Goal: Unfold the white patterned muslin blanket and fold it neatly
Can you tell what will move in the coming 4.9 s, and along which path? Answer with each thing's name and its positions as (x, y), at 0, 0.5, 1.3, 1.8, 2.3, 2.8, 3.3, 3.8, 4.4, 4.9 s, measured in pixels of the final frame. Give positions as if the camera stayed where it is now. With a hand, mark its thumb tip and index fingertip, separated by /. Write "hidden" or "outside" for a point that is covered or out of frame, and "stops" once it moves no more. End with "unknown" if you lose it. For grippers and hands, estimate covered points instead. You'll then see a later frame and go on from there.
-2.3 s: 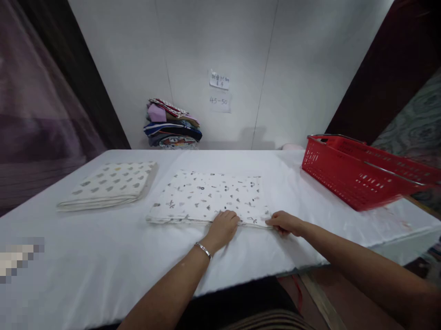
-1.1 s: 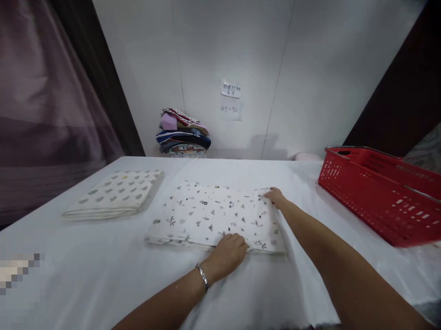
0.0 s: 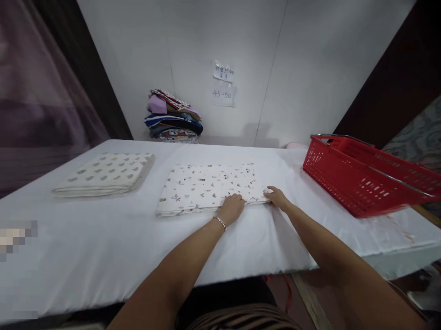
left hand: (242, 205)/(243, 206) (212, 213)/(212, 211) (190, 212)/(193, 212) (198, 210)/(198, 211) (200, 211)/(200, 211) (199, 212)/(201, 213) (197, 213)/(200, 213) (197, 211)/(199, 212) (196, 211)/(200, 211) (201, 212)/(203, 213)
right hand: (265, 192)/(268, 187) (253, 201)/(250, 196) (209, 207)/(206, 208) (214, 206)/(210, 206) (214, 205)/(210, 205) (214, 206)/(208, 205) (213, 207)/(206, 206) stops

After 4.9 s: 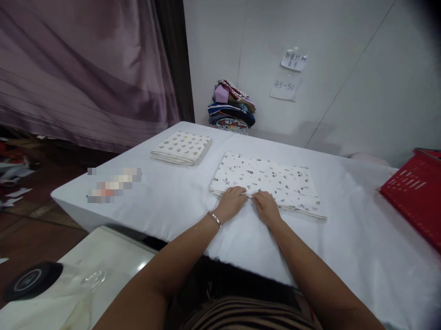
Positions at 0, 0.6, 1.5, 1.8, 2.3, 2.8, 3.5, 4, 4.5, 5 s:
left hand: (245, 199)/(246, 201) (245, 200)/(247, 201) (229, 197)/(234, 196) (213, 193)/(218, 192) (208, 196)/(216, 191) (206, 194)/(214, 188) (209, 197)/(214, 189) (211, 194)/(213, 187) (206, 191)/(209, 182) (205, 190)/(207, 186)

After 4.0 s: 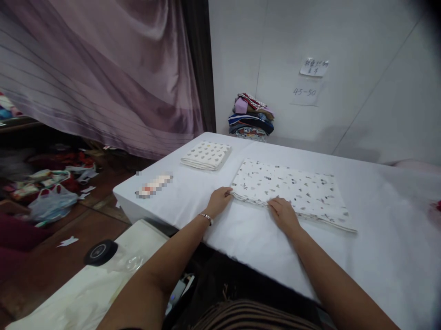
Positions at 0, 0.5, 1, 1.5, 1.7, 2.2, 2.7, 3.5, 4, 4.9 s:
white muslin blanket with small dark prints: (289, 190) (288, 189) (287, 190) (287, 188) (285, 188) (283, 186) (283, 186) (284, 185) (283, 186) (278, 185)
left hand: (230, 196)/(232, 190) (226, 193)/(229, 185) (225, 192)/(227, 189) (255, 204)/(260, 198) (260, 204)/(262, 202) (273, 207)/(275, 205) (274, 204)/(277, 204) (277, 205)/(278, 205) (276, 207)/(277, 209) (282, 209)/(285, 210)
right hand: (270, 206)/(266, 204) (270, 206)/(266, 204) (270, 206)/(266, 204) (269, 205)/(265, 204) (270, 206)/(265, 203) (295, 212)/(290, 208) (292, 209)/(288, 209) (293, 205)/(292, 210) (293, 211)/(289, 210) (325, 218)/(319, 214)

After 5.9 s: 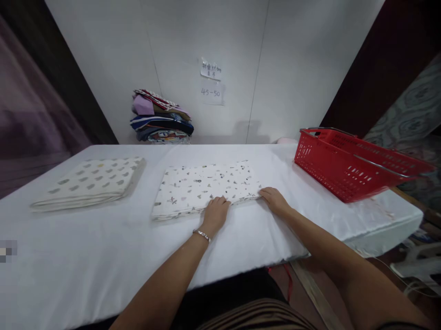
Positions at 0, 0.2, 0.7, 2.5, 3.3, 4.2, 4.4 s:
white muslin blanket with small dark prints: (207, 187) (208, 187) (208, 187) (219, 192) (216, 188) stops
left hand: (227, 206)/(230, 206) (226, 206)/(230, 206) (226, 206)/(230, 206) (225, 214)/(227, 212) (168, 207)/(168, 212) (172, 203)/(168, 195) (166, 196)/(156, 192)
right hand: (263, 196)/(258, 194) (263, 194)/(258, 193) (268, 191)/(266, 192) (266, 198)/(270, 200) (238, 201)/(235, 194) (229, 191)/(229, 183) (230, 191)/(229, 183)

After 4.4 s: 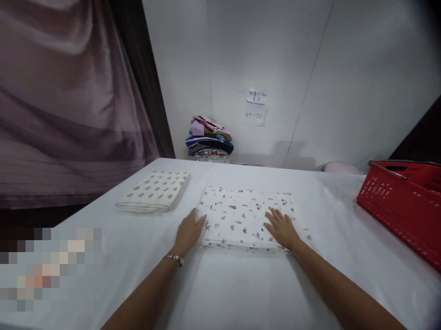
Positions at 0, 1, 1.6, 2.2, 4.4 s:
white muslin blanket with small dark prints: (249, 217) (265, 218) (272, 217) (271, 215) (283, 215)
left hand: (204, 218)/(196, 210) (246, 198)/(241, 198) (295, 232)/(291, 222) (292, 228)/(288, 220) (265, 240)/(265, 248)
right hand: (266, 225)/(266, 214) (269, 220)/(268, 212) (295, 212)/(279, 213) unknown

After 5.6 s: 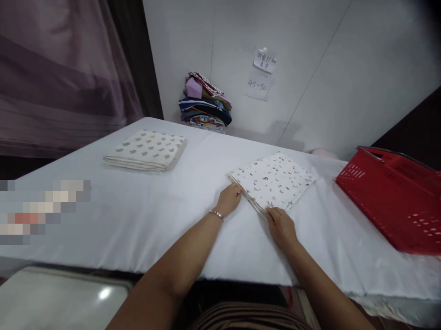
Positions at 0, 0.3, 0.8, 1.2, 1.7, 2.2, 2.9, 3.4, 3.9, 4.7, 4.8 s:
left hand: (240, 194)/(246, 191) (248, 198)/(255, 196) (249, 198)/(254, 198) (255, 201)/(257, 202) (256, 203)/(255, 207) (253, 202)/(255, 204) (252, 202)/(253, 204) (251, 202)/(252, 204) (251, 201)/(251, 203) (251, 194)/(251, 197) (253, 193)/(252, 198)

